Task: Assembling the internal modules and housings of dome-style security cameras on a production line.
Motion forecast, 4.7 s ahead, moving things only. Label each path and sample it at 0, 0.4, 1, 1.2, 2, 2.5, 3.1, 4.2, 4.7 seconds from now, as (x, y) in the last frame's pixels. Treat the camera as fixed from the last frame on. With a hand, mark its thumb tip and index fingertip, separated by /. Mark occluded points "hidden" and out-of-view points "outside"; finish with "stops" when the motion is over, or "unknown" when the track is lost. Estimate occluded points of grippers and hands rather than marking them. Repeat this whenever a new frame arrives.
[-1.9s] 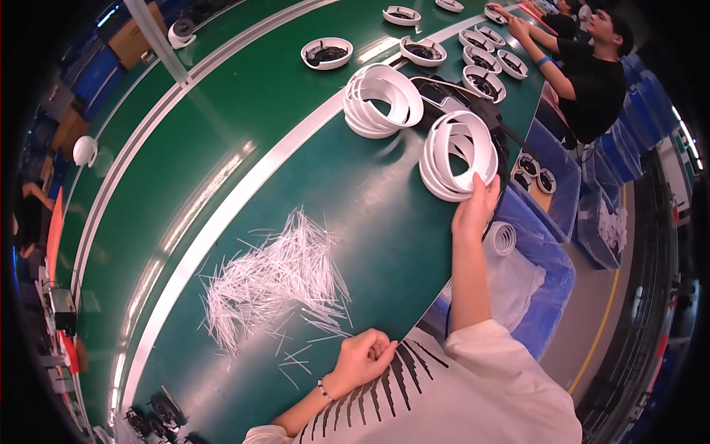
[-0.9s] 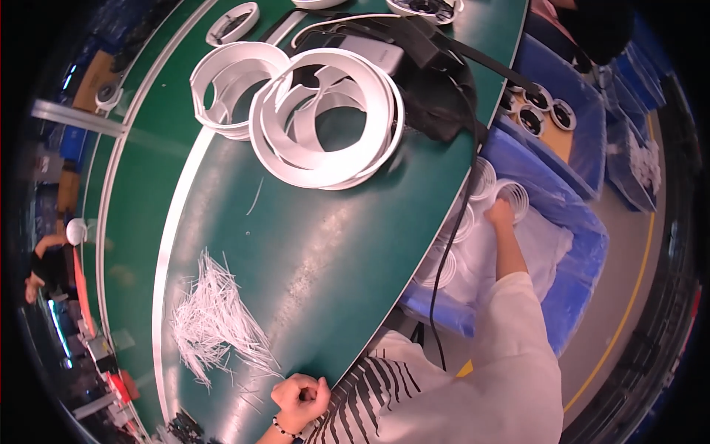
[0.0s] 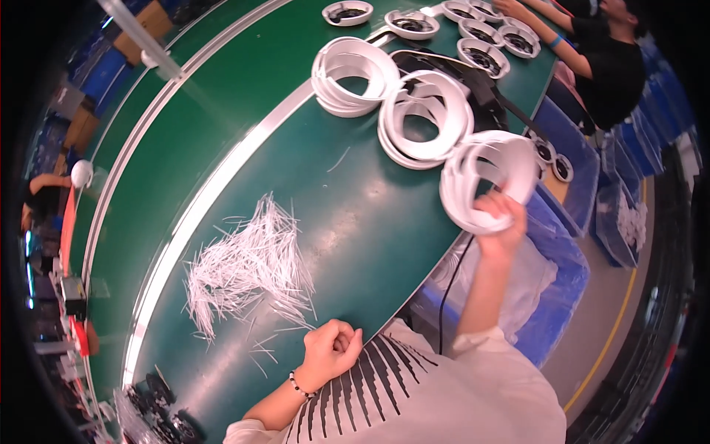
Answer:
stack of white housing rings: (488, 181) (477, 172) (477, 165) stops
stack of white housing rings: hidden hidden (440, 266) (448, 269) (481, 278) (346, 199) (307, 127) (301, 122) (301, 122)
stack of white housing rings: (465, 235) (465, 235) (465, 235) hidden hidden hidden hidden hidden (497, 258)
right hand: (512, 202)/(507, 183) (506, 193)/(522, 195) (437, 279)/(444, 275) (411, 275)/(418, 276) (467, 288)/(480, 272) (415, 202)/(395, 167) (324, 134)/(361, 120) (449, 242)/(450, 236) (487, 271)/(496, 259)

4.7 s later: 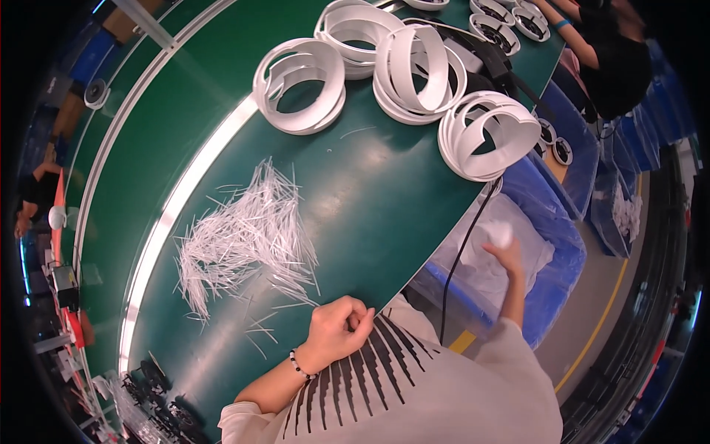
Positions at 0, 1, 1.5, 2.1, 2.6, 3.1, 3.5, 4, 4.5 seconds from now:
stack of white housing rings: (498, 234) (403, 141) (365, 137) stops
stack of white housing rings: (492, 183) (492, 183) (492, 183) (492, 183) (516, 192) (548, 207) (584, 226) (447, 215) (429, 193)
left hand: (372, 310)/(361, 317) (375, 315)/(364, 319) (365, 312)/(355, 318) (369, 311)/(359, 316) (378, 309)/(369, 312) (385, 299)/(377, 301) (379, 313)/(373, 313) (379, 320)/(370, 321) (378, 319)/(367, 323)
right hand: (487, 246)/(495, 235) (413, 164)/(436, 142) (433, 216)/(451, 179) (511, 200)/(517, 192) (284, 106)/(279, 97) (183, 232)/(173, 226) (379, 169)/(367, 153) (470, 221)/(491, 202) (500, 231)/(525, 211)

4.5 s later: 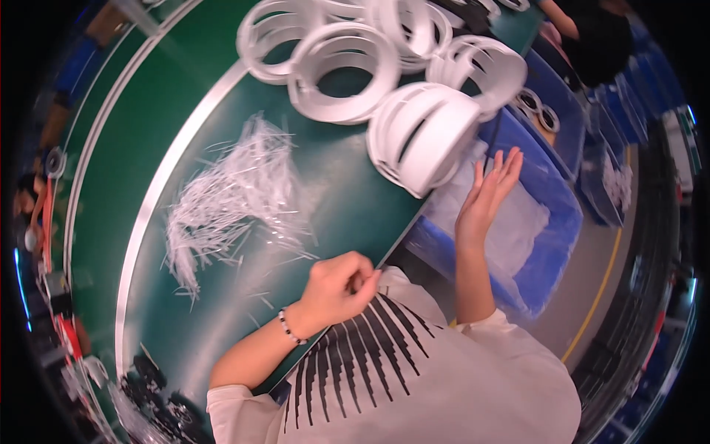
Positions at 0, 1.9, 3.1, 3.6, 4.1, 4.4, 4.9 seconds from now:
black round module with circuit board: (149, 372) (149, 372) (149, 372) (149, 372) (149, 372) (149, 372) (155, 355)

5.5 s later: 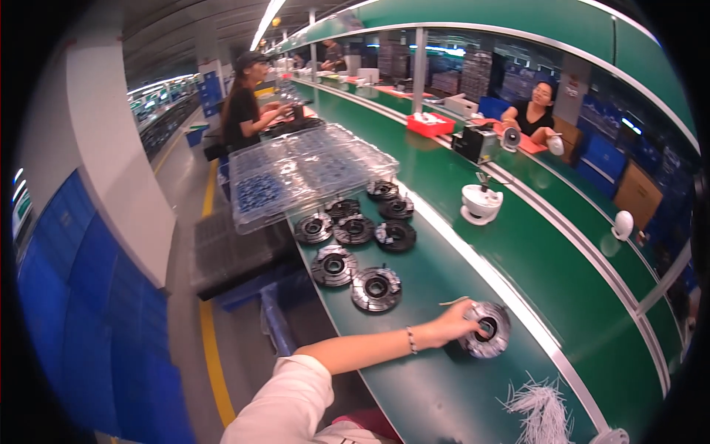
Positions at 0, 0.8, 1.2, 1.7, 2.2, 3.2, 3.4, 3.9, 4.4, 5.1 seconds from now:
black round module with circuit board: (484, 330) (506, 373) (503, 375) (516, 372) (518, 369) (497, 394) (504, 396) (501, 397) (504, 395) (518, 337)
white housing ring: hidden hidden hidden outside (465, 437) (506, 396) (495, 400) (494, 398) (502, 395) (518, 336)
left hand: (479, 328)/(480, 310) (505, 350)/(512, 353) (501, 352)/(508, 355) (502, 368)/(513, 355) (504, 368)/(515, 356) (498, 361)/(512, 382) (497, 368)/(510, 386) (495, 357)/(510, 388) (498, 374)/(508, 388) (511, 307)/(520, 320)

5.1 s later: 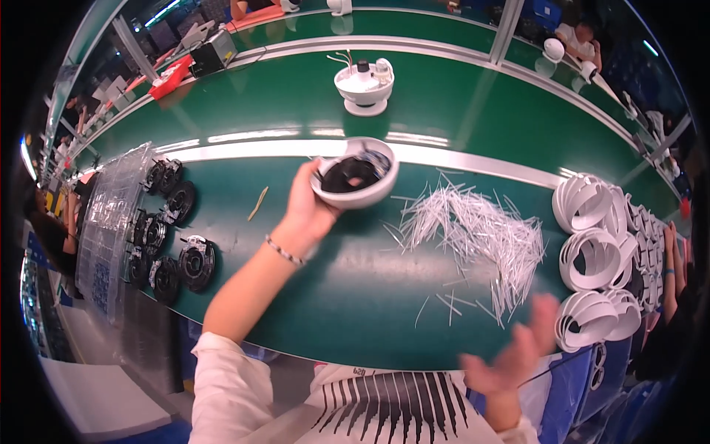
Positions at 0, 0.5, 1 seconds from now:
black round module with circuit board: (354, 175) (324, 105) (324, 105)
white housing ring: (355, 174) (324, 107) (324, 107)
white housing ring: (596, 319) (597, 322) (510, 334)
left hand: (318, 156)/(346, 156) (275, 95)/(263, 96) (178, 235)/(175, 213)
right hand: (470, 355)/(526, 319) (614, 328)/(620, 311) (549, 320)/(558, 303)

